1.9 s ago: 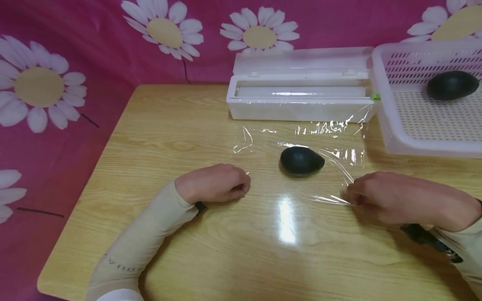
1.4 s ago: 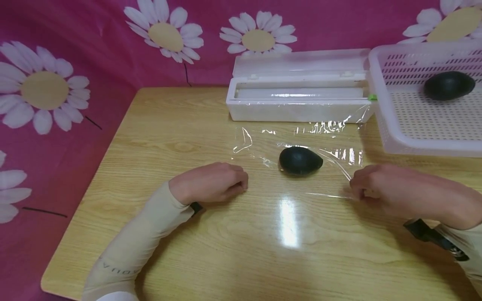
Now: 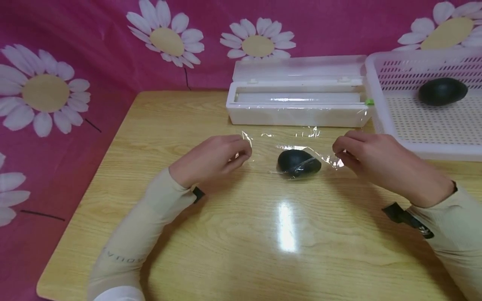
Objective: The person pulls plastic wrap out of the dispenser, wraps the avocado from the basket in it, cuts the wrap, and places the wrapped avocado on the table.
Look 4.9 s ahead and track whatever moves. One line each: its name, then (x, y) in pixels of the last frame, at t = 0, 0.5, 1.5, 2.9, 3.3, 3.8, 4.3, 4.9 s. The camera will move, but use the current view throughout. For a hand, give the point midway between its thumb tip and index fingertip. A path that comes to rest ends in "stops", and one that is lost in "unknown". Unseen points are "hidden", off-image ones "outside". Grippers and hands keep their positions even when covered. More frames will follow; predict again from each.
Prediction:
sheet of clear plastic wrap: (295, 147) (291, 145) (300, 142) (302, 141) (299, 141) (300, 138) stops
left hand: (250, 157) (261, 149) (297, 145) (298, 138) (289, 175) (294, 166) (295, 161) (293, 154)
right hand: (337, 156) (314, 151) (297, 167) (298, 162) (299, 160) (299, 163) (297, 162) (296, 160)

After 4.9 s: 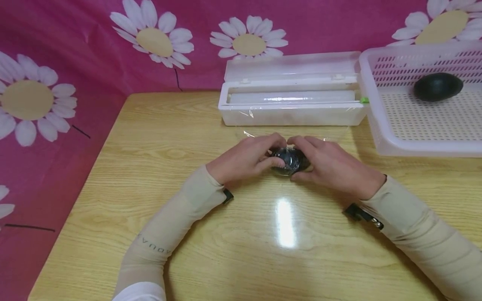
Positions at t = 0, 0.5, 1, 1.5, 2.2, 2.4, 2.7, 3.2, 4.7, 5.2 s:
dark avocado: (289, 161) (290, 162) (290, 163) (289, 158) (291, 152) (290, 150) (287, 147) (287, 148) (274, 157) (274, 157)
left hand: (287, 155) (287, 154) (286, 154) (286, 149) (286, 151) (285, 148) (285, 145) (284, 144) (236, 100) (233, 104)
right hand: (290, 161) (291, 162) (292, 163) (291, 160) (294, 152) (294, 153) (293, 150) (294, 150) (326, 121) (351, 109)

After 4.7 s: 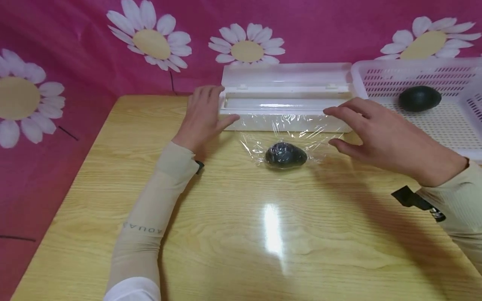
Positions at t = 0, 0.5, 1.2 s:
left hand: (234, 105) (230, 108) (228, 116)
right hand: (324, 127) (346, 116) (349, 113)

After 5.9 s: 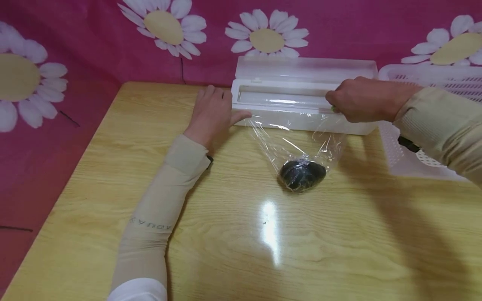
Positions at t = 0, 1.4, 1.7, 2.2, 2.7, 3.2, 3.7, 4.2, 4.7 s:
green slide cutter: hidden (309, 107) (304, 107) (289, 106) (273, 105) (266, 105) (264, 104) (262, 104) (260, 103)

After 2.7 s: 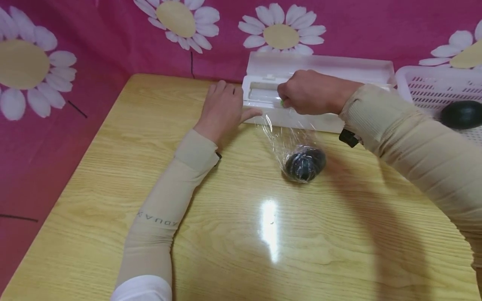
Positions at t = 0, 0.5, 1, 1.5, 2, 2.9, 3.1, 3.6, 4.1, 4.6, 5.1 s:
green slide cutter: (285, 104) (278, 103) (276, 102) (275, 102) (272, 101) hidden hidden hidden hidden hidden hidden
right hand: (287, 107) (281, 107) (280, 106) (278, 104) (275, 104) (265, 103) (262, 102) (259, 102) (258, 102) stops

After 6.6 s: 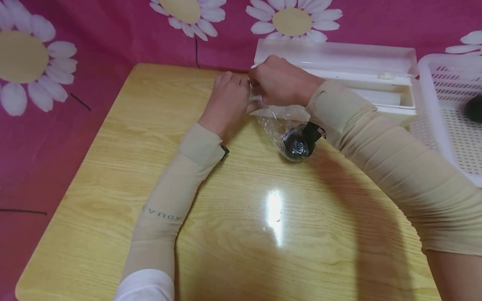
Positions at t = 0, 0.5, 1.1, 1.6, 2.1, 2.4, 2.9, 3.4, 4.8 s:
right hand: (258, 93) (254, 93) (250, 99) (255, 92) (262, 99) (263, 100) (265, 98) (263, 101) (270, 108)

